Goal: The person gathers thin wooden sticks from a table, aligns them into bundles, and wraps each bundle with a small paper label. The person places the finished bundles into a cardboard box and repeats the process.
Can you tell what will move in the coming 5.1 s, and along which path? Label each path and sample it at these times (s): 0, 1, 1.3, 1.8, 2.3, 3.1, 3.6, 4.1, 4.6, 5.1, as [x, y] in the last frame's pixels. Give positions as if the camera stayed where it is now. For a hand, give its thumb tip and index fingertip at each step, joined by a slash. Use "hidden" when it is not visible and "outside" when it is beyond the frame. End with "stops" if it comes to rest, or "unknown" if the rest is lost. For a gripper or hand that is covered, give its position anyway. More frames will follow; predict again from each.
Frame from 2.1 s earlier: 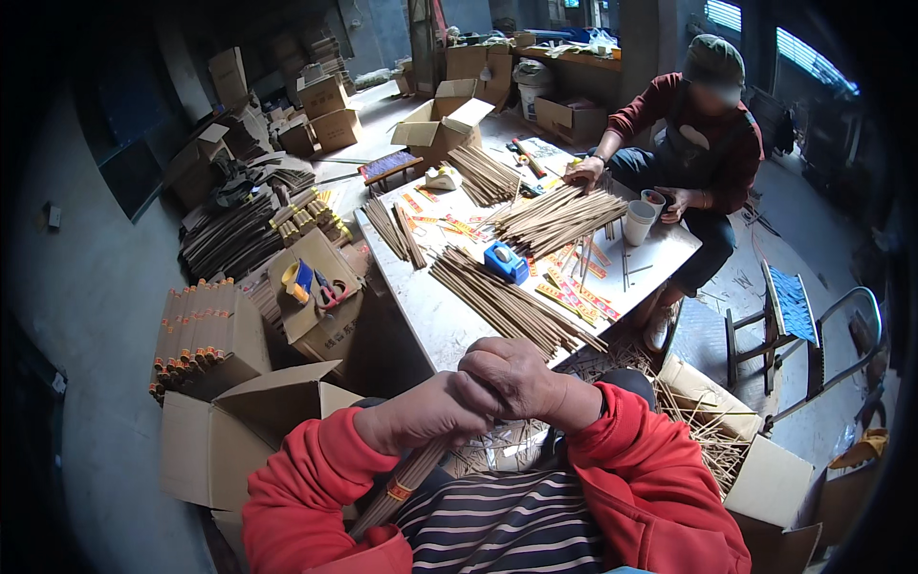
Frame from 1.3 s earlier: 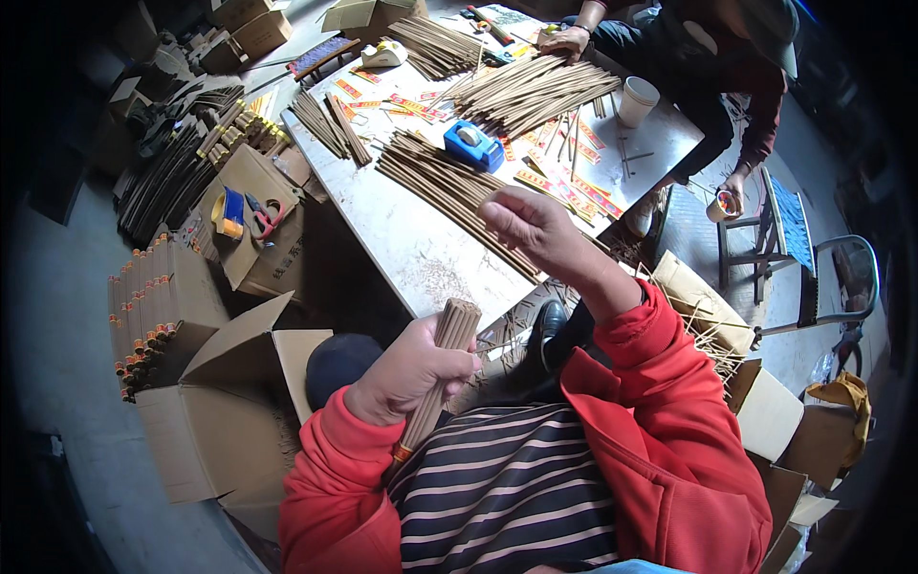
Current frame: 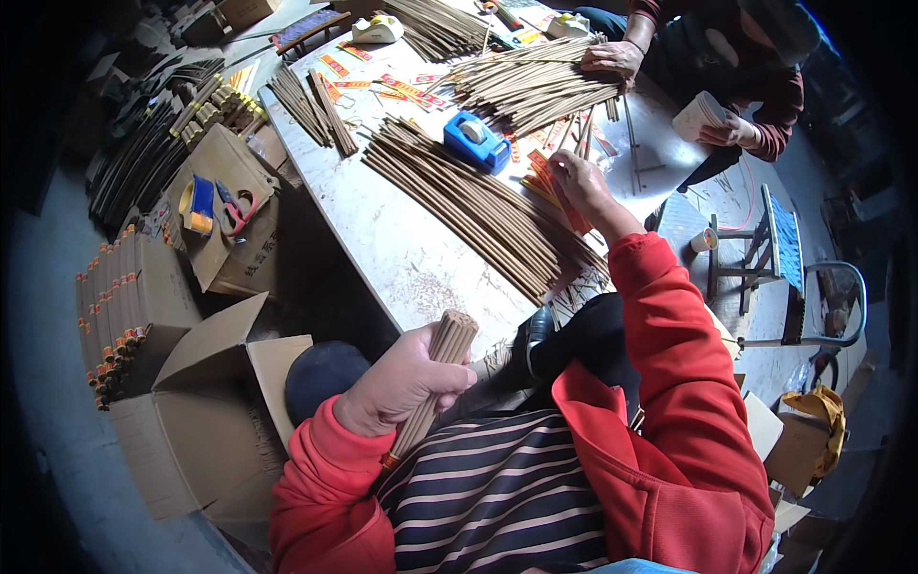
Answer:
banded bundle of wooden sticks: [427, 399] [406, 453] [419, 458] [426, 457] [430, 470] [427, 471] [428, 467] [432, 467] [440, 459] [461, 461]
red and yellow paper label: [556, 189] [476, 393] [473, 396] [468, 394] [470, 396] [468, 394] [470, 392] [464, 403] [470, 385] [491, 385]
left hand: [476, 376]/[469, 360] [465, 407]/[464, 368] [477, 412]/[476, 377] [481, 421]/[479, 383] [446, 394]/[486, 397] [446, 391]/[482, 399] [440, 383]/[472, 402] [429, 388]/[465, 405] [446, 388]/[463, 377] [480, 394]/[483, 386]
right hand: [551, 164]/[555, 167] [459, 385]/[471, 380] [462, 395]/[486, 387] [462, 397]/[494, 395] [466, 401]/[502, 403] [462, 406]/[498, 400] [466, 407]/[503, 391] [463, 416]/[494, 390] [473, 400]/[508, 382] [499, 406]/[507, 398]

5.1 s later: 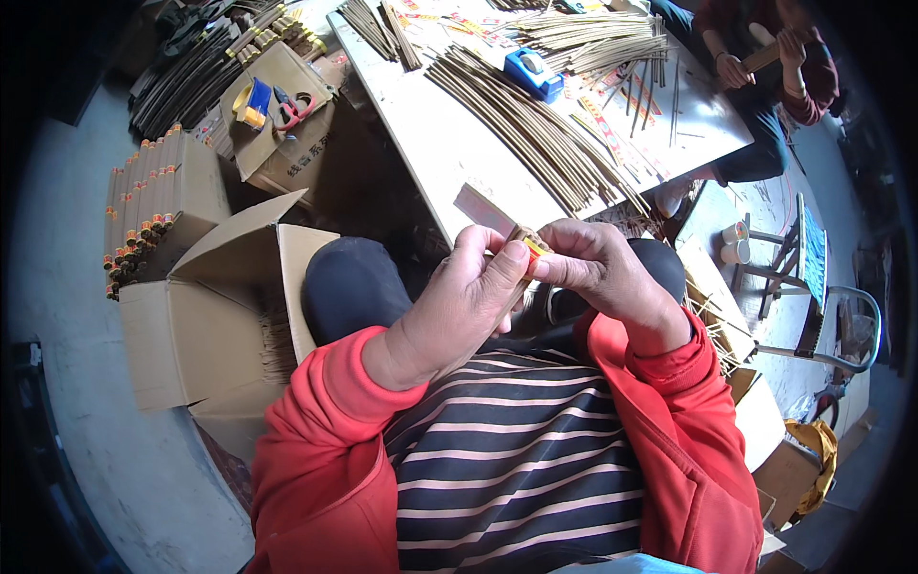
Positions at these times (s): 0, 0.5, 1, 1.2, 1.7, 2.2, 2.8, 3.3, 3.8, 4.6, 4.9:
banded bundle of wooden sticks: [480, 327] [488, 324] [500, 342] [498, 345] [493, 339] [491, 336] [466, 326] [465, 324] [453, 317] [457, 322] [469, 317]
red and yellow paper label: [525, 247] [542, 259] [551, 276] [548, 283] [548, 297] [552, 313] [524, 281] [514, 253] [503, 241] [513, 262] [523, 255]
left hand: [516, 241]/[515, 257] [536, 247]/[546, 279] [547, 269]/[560, 304] [544, 276]/[559, 307] [506, 252]/[551, 297] [517, 263]/[549, 294] [502, 252]/[518, 274] [502, 244]/[518, 262] [480, 218]/[509, 251] [480, 222]/[524, 270] [499, 233]/[534, 254]
right hand: [531, 266]/[537, 272] [547, 278]/[523, 251] [554, 302]/[538, 268] [556, 302]/[545, 280] [555, 304]/[542, 286] [562, 313]/[550, 300] [645, 297]/[562, 245] [523, 267]/[518, 274] [520, 257]/[518, 265] [520, 281]/[507, 216] [521, 285]/[516, 224]

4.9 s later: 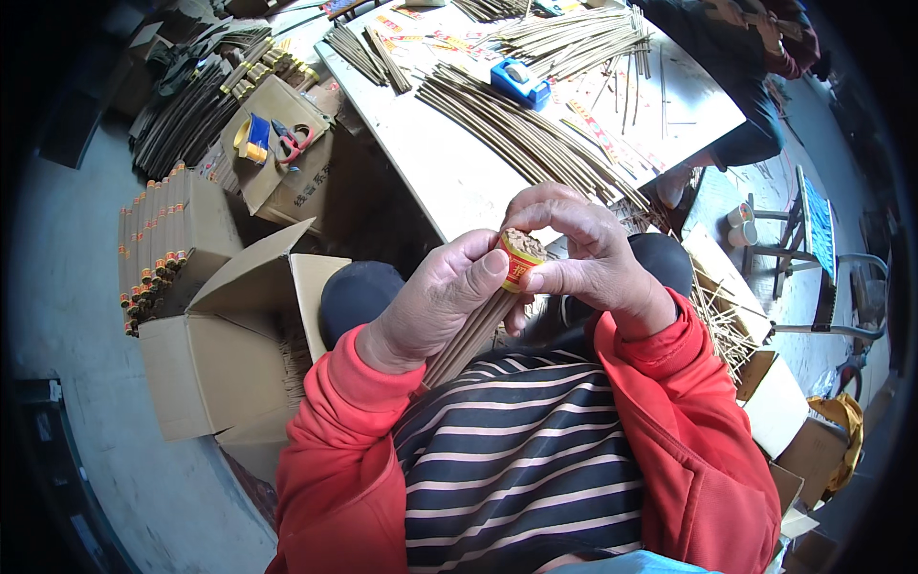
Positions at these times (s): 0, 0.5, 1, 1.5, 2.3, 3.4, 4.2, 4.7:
banded bundle of wooden sticks: [473, 330] [475, 314] [360, 115] [344, 140] [348, 145] [360, 145] [391, 226] [421, 283]
red and yellow paper label: [519, 267] [517, 255] [315, 37] [324, 111] [334, 116] [353, 115] [419, 97] [479, 137]
left hand: [493, 249]/[530, 264] [497, 237]/[523, 263] [258, 34]/[365, 37] [289, 117]/[338, 103] [301, 119]/[351, 109] [319, 116]/[366, 106] [419, 97]/[434, 106] [504, 162]/[499, 154]
right hand: [520, 295]/[510, 237] [516, 278]/[513, 227] [546, 56]/[530, 59] [533, 95]/[543, 98] [557, 94]/[556, 99] [557, 98]/[557, 102] [477, 114]/[473, 98] [524, 158]/[520, 148]

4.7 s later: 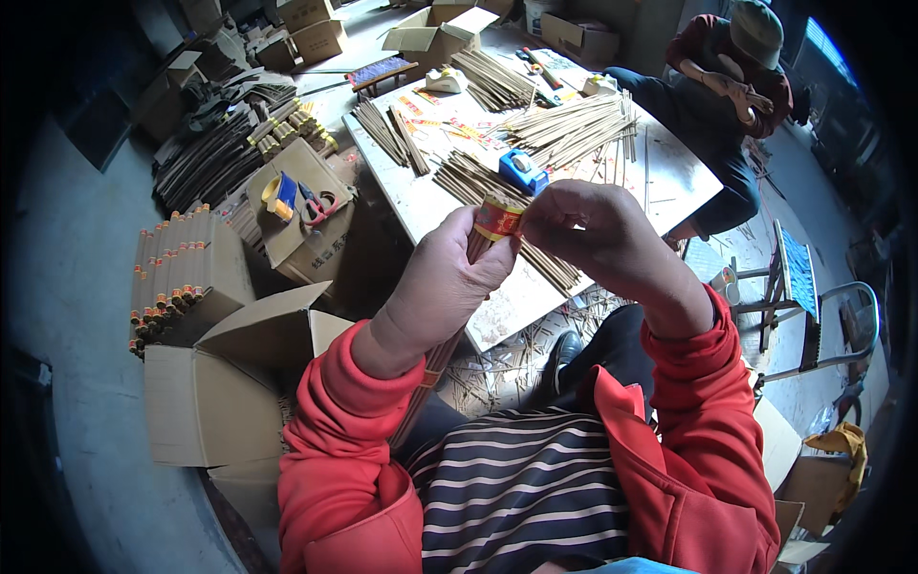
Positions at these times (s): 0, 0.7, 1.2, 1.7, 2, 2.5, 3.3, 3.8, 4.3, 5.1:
banded bundle of wooden sticks: [448, 330] [465, 318] [465, 333] [475, 336] [494, 338] [489, 331] [472, 332] [392, 167] [469, 182] [409, 211]
red and yellow paper label: [498, 220] [507, 219] [510, 224] [521, 233] [532, 241] [527, 244] [519, 244] [346, 6] [432, 90] [323, 122]
left hand: [516, 239]/[511, 233] [517, 233]/[494, 222] [528, 238]/[515, 239] [521, 241]/[531, 251] [528, 247]/[553, 257] [515, 244]/[551, 258] [504, 220]/[534, 255] [327, 16]/[409, 27] [471, 98]/[459, 101] [336, 118]/[350, 136]
right hand: [531, 236]/[528, 229] [527, 222]/[533, 225] [529, 227]/[537, 213] [540, 237]/[536, 210] [553, 249]/[540, 216] [562, 247]/[542, 217] [528, 246]/[523, 212] [612, 170]/[603, 167] [599, 212]/[594, 207] [470, 327]/[480, 310]

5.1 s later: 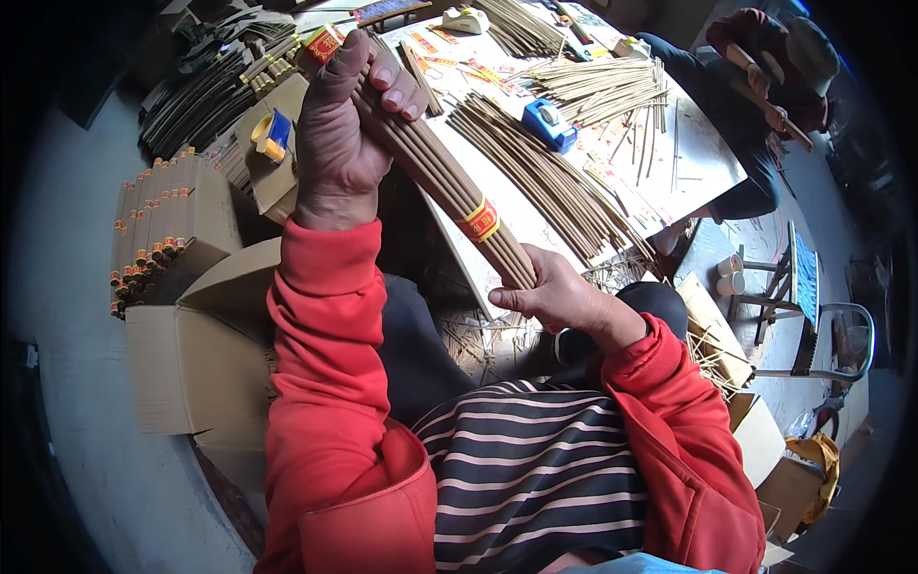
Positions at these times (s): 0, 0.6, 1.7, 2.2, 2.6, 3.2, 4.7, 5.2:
banded bundle of wooden sticks: [427, 161] [576, 178] [618, 507] hidden hidden hidden hidden hidden
red and yellow paper label: [324, 47] [495, 57] hidden hidden hidden hidden hidden hidden
left hand: [342, 40]/[360, 64] [519, 96]/[537, 70] [623, 227]/[618, 213] [488, 218]/[484, 203] [259, 297]/[256, 290] [315, 382]/[315, 382] [369, 410]/[366, 402] [369, 408]/[366, 403]
right hand: [486, 297]/[496, 276] [618, 316]/[632, 273] [614, 507]/[629, 505] [710, 487]/[716, 485] [727, 332]/[730, 323] [595, 269]/[595, 263] [576, 281]/[577, 277] [580, 286]/[579, 280]

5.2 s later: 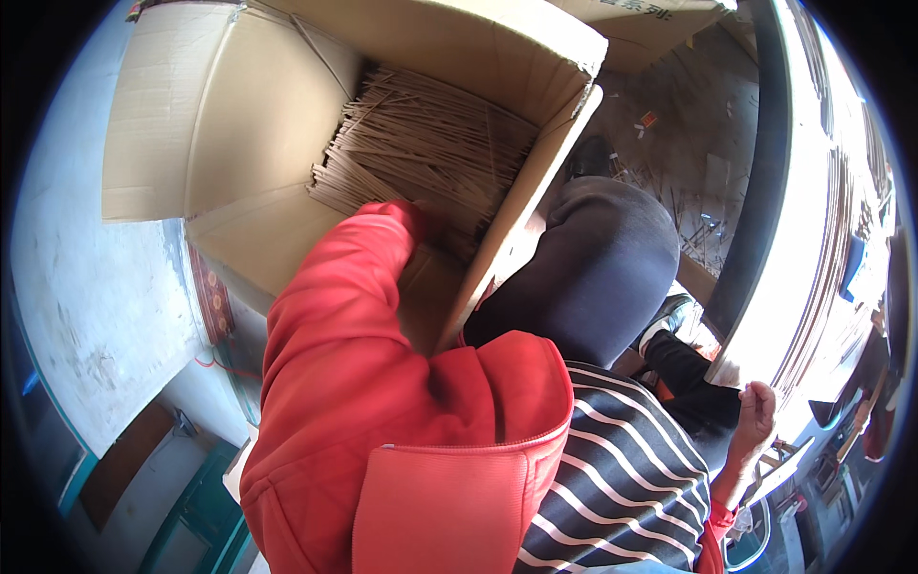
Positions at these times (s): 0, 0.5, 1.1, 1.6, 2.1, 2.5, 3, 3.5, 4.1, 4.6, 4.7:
handful of loose wooden sticks: hidden [422, 190] [228, 63] [60, 169] hidden hidden [826, 398] [768, 364] [737, 371] [741, 364] [738, 357]
left hand: [436, 237]/[433, 226] [425, 199]/[427, 189] [231, 43]/[229, 24] unknown
right hand: [750, 392]/[752, 385] [747, 391]/[750, 383] [749, 391]/[751, 385] [751, 376]/[753, 367] [418, 252]/[401, 199] [718, 332]/[585, 122] [703, 457]/[720, 428] [734, 426]/[737, 387] [736, 397]/[725, 392] [730, 413]/[729, 381] [730, 412]/[731, 374]

